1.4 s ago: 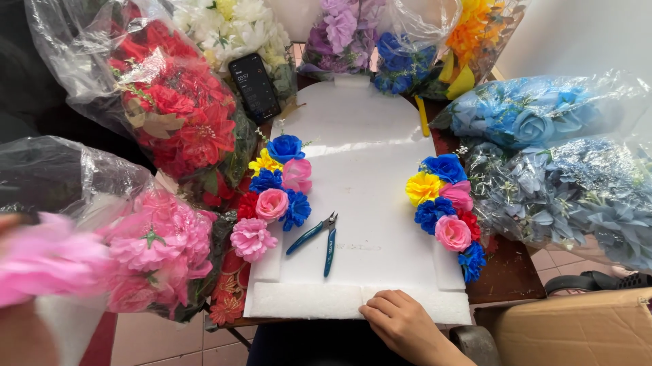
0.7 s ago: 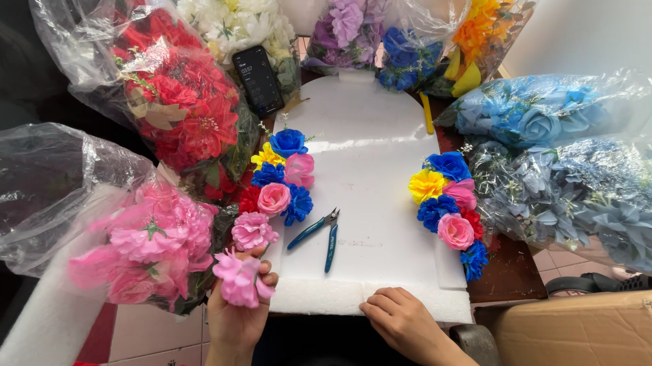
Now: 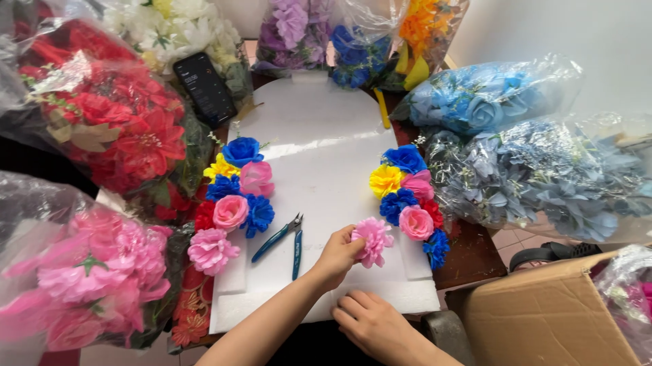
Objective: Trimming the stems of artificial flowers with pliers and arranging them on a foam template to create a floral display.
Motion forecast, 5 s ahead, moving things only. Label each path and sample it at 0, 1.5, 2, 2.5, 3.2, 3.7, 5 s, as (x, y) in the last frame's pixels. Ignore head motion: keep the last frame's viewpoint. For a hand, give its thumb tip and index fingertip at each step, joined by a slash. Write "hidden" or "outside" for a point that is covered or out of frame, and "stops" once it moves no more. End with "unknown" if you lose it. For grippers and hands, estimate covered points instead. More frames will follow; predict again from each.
pink ruffled artificial flower: (372, 241) (398, 244) (400, 245) (398, 243) (400, 246) (391, 236) (400, 243)
left hand: (365, 244)/(373, 239) (399, 243)/(397, 234) (397, 244)/(400, 236) (390, 238)/(387, 222) (403, 248)/(400, 239) (394, 238)/(391, 232) (378, 250)/(384, 249)
right hand: (339, 326)/(338, 317) (346, 340)/(333, 310) (354, 351)/(335, 313) (349, 345)/(338, 316) stops

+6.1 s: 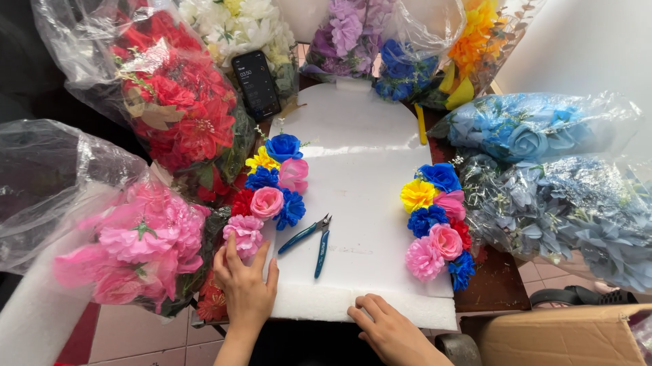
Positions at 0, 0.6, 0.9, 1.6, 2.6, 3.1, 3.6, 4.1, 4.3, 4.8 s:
pink ruffled artificial flower: (243, 235) (243, 235) (243, 235) (243, 235) (243, 235) (243, 235) (245, 238) (227, 237) (258, 245) (290, 237)
left hand: (273, 261)/(268, 245) (271, 267)/(269, 244) (271, 266)/(268, 244) (269, 267)/(263, 254) (269, 265)/(263, 242) (269, 257)/(264, 238) (243, 237)/(231, 223) (225, 238)/(217, 224) (259, 253)/(250, 234) (287, 248)/(280, 230)
right hand: (362, 332)/(349, 312) (352, 319)/(348, 304) (346, 325)/(340, 292) (340, 322)/(337, 294) (344, 315)/(329, 293) (343, 316)/(334, 293) (340, 321)/(334, 294) stops

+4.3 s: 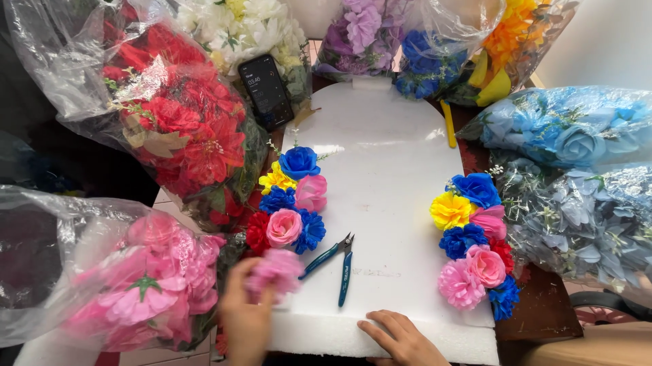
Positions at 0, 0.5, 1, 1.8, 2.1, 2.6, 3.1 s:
pink ruffled artificial flower: (275, 274) (308, 261) (316, 265) (315, 268) (314, 265) (307, 260) (306, 262)
left hand: (277, 284)/(267, 262) (306, 273)/(298, 254) (317, 276)/(305, 265) (320, 274)/(312, 259) (315, 273)/(310, 255) (306, 268)/(300, 252) (309, 262)/(299, 250)

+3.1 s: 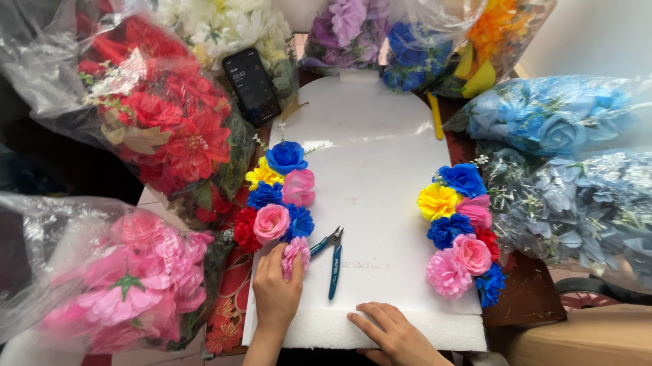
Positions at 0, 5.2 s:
left hand: (298, 258)/(288, 245) (290, 270)/(291, 266)
right hand: (358, 349)/(351, 316) (538, 68)/(532, 69)

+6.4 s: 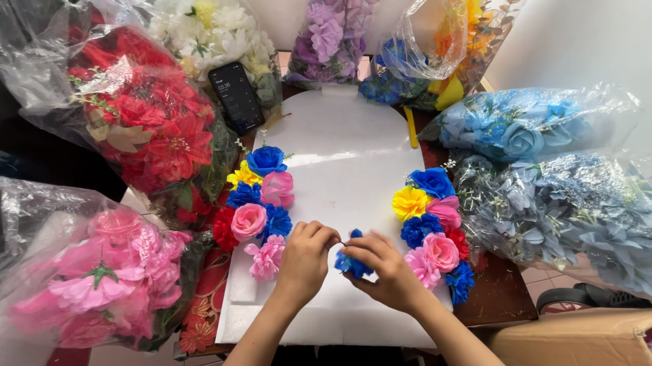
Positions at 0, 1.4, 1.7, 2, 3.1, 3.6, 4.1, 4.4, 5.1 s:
blue ruffled artificial flower: (354, 260) (361, 266) stops
teal-handled cutting pliers: hidden (310, 254) (341, 264) (344, 267) (345, 265) (336, 267) (336, 267) (340, 268) (341, 269)
left hand: (330, 238)/(337, 241) (322, 278)/(317, 243) (344, 295)/(338, 245) (345, 296)/(341, 246) (342, 295)/(345, 249) (331, 297)/(342, 251) (335, 299)/(335, 249) (339, 299)/(341, 249) (340, 300)/(343, 251)
right hand: (345, 274)/(345, 251) (365, 264)/(365, 252) (375, 265)/(358, 252) (377, 264)/(360, 253) (366, 264)/(361, 255) (360, 272)/(361, 257) (378, 264)/(359, 250) (381, 266)/(359, 253) (377, 269)/(357, 257)

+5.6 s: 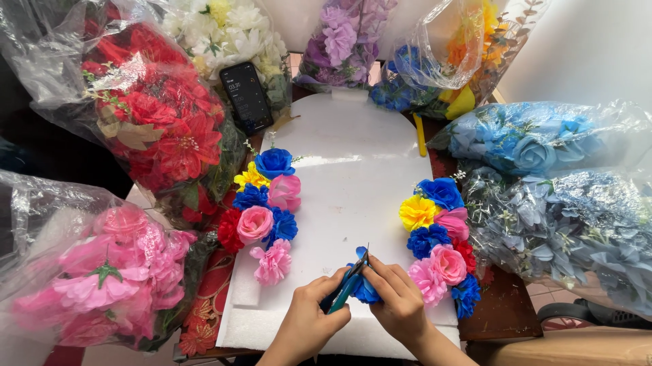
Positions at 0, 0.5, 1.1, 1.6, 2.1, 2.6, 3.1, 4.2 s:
blue ruffled artificial flower: (365, 284) (336, 294) (336, 294) (336, 294) (336, 294) (348, 297) (216, 257) (233, 258)
teal-handled cutting pliers: (346, 282) (315, 263) (323, 251) (336, 230) (330, 238) stops
left hand: (342, 310)/(355, 273) (327, 286)/(314, 246) (332, 275)/(317, 236) (337, 255)/(333, 219) (327, 324)/(349, 278) (326, 299)/(352, 284) (210, 260)/(217, 251) (228, 250)/(222, 242)
right hand: (378, 279)/(364, 268) (347, 287)/(352, 250) (360, 232)/(354, 230) (496, 279)/(499, 288) (501, 287)/(500, 285) (376, 333)/(379, 314) (342, 362)/(343, 318) (340, 358)/(342, 319)

